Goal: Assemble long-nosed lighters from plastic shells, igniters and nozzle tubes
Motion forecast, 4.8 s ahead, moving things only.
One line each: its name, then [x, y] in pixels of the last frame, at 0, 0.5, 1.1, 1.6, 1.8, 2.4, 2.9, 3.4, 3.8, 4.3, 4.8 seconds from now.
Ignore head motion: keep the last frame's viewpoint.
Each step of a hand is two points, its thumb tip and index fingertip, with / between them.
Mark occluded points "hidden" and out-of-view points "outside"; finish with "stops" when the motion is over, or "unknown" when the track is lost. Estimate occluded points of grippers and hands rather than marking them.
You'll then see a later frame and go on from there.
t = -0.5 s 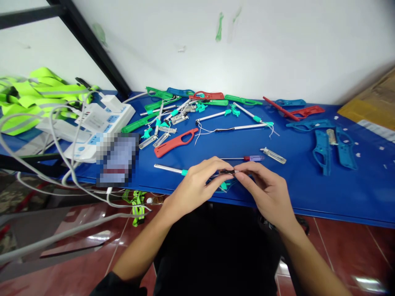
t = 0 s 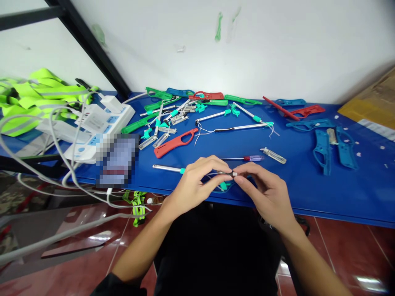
black igniter wired to a silver nozzle tube with teal fittings: [227, 173] [226, 175] [225, 175] [224, 177] [224, 176] [225, 176] [225, 175] [224, 178] [223, 179] [222, 181] [218, 178]
left hand: [232, 178]/[233, 175] [234, 179]/[232, 178] [235, 178]/[230, 177] [236, 181]/[229, 179] [236, 181]/[231, 179] [237, 183]/[234, 177] [237, 183]/[232, 178] [238, 186]/[228, 180] [237, 186]/[228, 181] [240, 189]/[227, 184] [237, 185]/[226, 182]
right hand: [235, 177]/[232, 174] [234, 179]/[230, 178] [238, 177]/[232, 175] [236, 181]/[230, 178] [236, 183]/[229, 177] [237, 179]/[231, 179] [237, 179]/[230, 178] [236, 181]/[227, 179] [235, 182]/[227, 181] [237, 183]/[226, 183] [237, 187]/[222, 180]

